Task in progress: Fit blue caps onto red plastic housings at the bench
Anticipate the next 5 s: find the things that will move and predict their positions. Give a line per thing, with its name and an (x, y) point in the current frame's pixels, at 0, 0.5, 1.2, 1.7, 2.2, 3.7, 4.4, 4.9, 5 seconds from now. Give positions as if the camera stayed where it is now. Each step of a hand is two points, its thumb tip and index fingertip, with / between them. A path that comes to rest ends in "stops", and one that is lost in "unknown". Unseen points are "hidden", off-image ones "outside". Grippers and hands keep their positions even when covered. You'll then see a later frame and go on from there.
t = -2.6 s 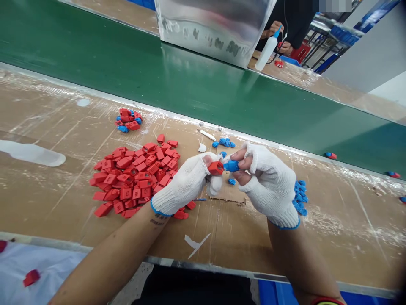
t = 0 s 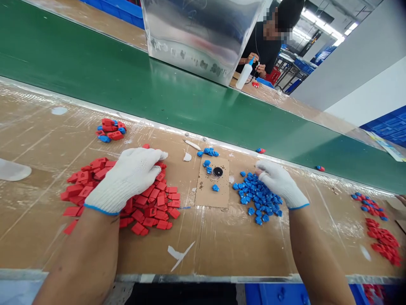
red plastic housing: hidden (170, 145) (191, 163) (185, 160) (186, 159) (205, 181) (203, 183) (211, 194) (244, 177)
blue plastic cap: hidden (249, 154) (219, 170) (223, 168) (221, 170) (228, 176) (213, 183) (219, 192) (252, 174)
left hand: (155, 165)/(164, 158) (168, 152)/(171, 142) (193, 161)/(188, 158) (185, 151)/(180, 161) (185, 153)/(182, 158) (210, 187)/(201, 177) (209, 183)/(200, 179) (214, 190)/(213, 189) (210, 189)/(213, 184)
right hand: (259, 172)/(255, 168) (250, 162)/(247, 160) (230, 175)/(218, 172) (230, 172)/(222, 169) (233, 173)/(221, 170) (225, 178)/(237, 185) (216, 183)/(221, 199) (211, 198)/(204, 192) (262, 179)/(251, 174)

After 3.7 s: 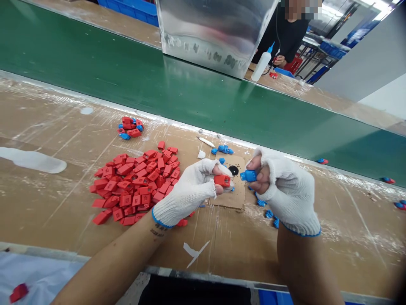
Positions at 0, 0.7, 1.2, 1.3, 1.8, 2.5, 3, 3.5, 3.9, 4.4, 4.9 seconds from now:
red plastic housing: (222, 180) (220, 183) (229, 195) (271, 180) (286, 169) (306, 156) stops
blue plastic cap: (249, 176) (231, 183) (239, 193) (282, 177) (290, 166) (300, 154) stops
red plastic housing: hidden hidden hidden hidden hidden hidden (178, 145) (210, 169) (221, 182) (199, 155) (203, 155)
blue plastic cap: hidden hidden hidden hidden hidden hidden hidden (270, 163) (230, 181) (239, 169) (233, 169)
left hand: (229, 188)/(219, 176) (229, 184)/(218, 178) (236, 192)/(231, 190) (231, 191)/(231, 185) (176, 157)/(181, 155) (173, 157)/(179, 155) (175, 149)/(181, 139) (215, 171)/(216, 168) (233, 178)/(225, 186) (204, 155)/(204, 146) (209, 157)/(203, 156)
right hand: (247, 180)/(261, 189) (236, 185)/(243, 203) (237, 204)/(225, 195) (301, 185)/(282, 177) (293, 132)/(290, 131) (311, 158)/(306, 152) (270, 179)/(269, 177) (270, 168)/(272, 167) (232, 184)/(236, 194) (250, 174)/(246, 173) (242, 174)/(238, 173)

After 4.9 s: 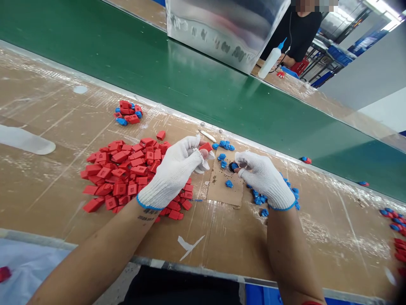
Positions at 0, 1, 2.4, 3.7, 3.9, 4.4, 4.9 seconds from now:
red plastic housing: (206, 148) (208, 151) (226, 169) hidden hidden (285, 136) (318, 161)
blue plastic cap: (234, 166) (238, 167) (242, 168) hidden hidden (278, 141) (313, 159)
red plastic housing: hidden hidden hidden hidden hidden (190, 148) (200, 154)
left hand: (212, 150)/(206, 150) (211, 152)/(211, 151) (231, 170)/(224, 168) (185, 162)/(191, 160) (186, 160)/(189, 162) (188, 152)/(192, 147) (200, 158)/(205, 151)

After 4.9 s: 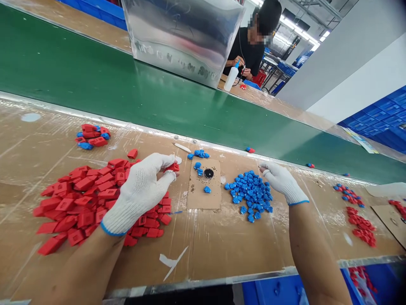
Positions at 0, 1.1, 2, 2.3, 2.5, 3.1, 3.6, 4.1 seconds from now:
red plastic housing: (173, 167) (173, 165) (187, 179) (174, 166) (176, 161) (180, 161) (181, 162) (197, 179)
blue plastic cap: hidden (264, 157) (194, 177) (217, 169) (212, 172) stops
left hand: (172, 171)/(177, 163) (174, 170)/(176, 160) (191, 172)/(189, 186) (179, 163)/(183, 160) (176, 163)/(176, 155) (178, 162)/(180, 164) (178, 162)/(182, 164) (200, 176)/(195, 182)
right hand: (262, 170)/(258, 170) (264, 160)/(263, 158) (193, 183)/(197, 188) (216, 172)/(219, 172) (216, 174)/(216, 174) (217, 174)/(217, 174) (217, 173)/(218, 172) (210, 175)/(211, 174)

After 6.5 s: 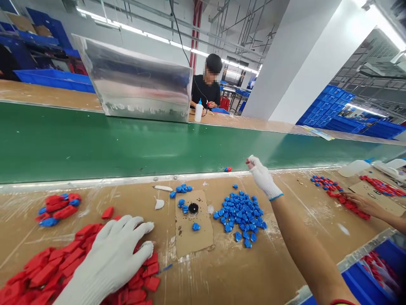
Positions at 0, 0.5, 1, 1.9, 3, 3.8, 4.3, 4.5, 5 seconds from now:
red plastic housing: hidden hidden (128, 224) (114, 234) (154, 232) (164, 214) (208, 179) (214, 174) (217, 188)
blue plastic cap: (235, 186) (230, 178) (186, 210) (188, 205) (141, 234) (168, 208) (213, 174) (217, 171) (231, 180)
left hand: (143, 241)/(150, 229) (146, 245)/(158, 242) (140, 209)/(146, 212) (160, 217)/(154, 212) (161, 227)/(173, 232) (172, 228)/(178, 228) (126, 231)/(137, 225) (125, 227)/(137, 221) (128, 225)/(139, 217)
right hand: (244, 167)/(240, 163) (228, 183)/(225, 182) (200, 207)/(194, 215) (202, 199)/(195, 199) (176, 223)/(175, 230) (209, 184)/(208, 187) (217, 165)/(217, 165) (225, 162)/(225, 159) (235, 198)/(228, 198)

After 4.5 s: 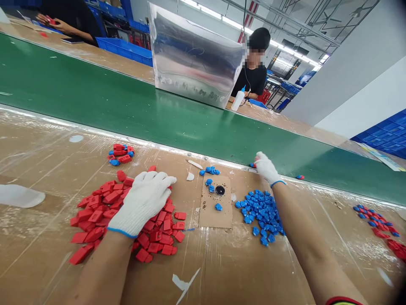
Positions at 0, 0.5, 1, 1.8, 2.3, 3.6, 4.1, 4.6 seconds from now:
red plastic housing: (255, 165) (277, 179) stops
blue plastic cap: (251, 164) (273, 178) stops
red plastic housing: hidden hidden hidden (173, 175) (208, 203) (187, 180) stops
blue plastic cap: hidden hidden hidden (272, 182) (215, 199) (218, 189) (223, 187) (222, 189)
left hand: (165, 185)/(173, 184) (167, 185)/(173, 182) (166, 191)/(172, 189) (176, 179)/(176, 173) (219, 205)/(210, 208) (191, 177)/(185, 176) (189, 172)/(187, 182) (191, 175)/(192, 184)
right hand: (258, 158)/(257, 156) (260, 196)/(252, 194) (268, 201)/(257, 197) (270, 186)/(271, 179) (219, 203)/(226, 213) (226, 193)/(226, 195) (227, 189)/(232, 192) (228, 190)/(234, 193)

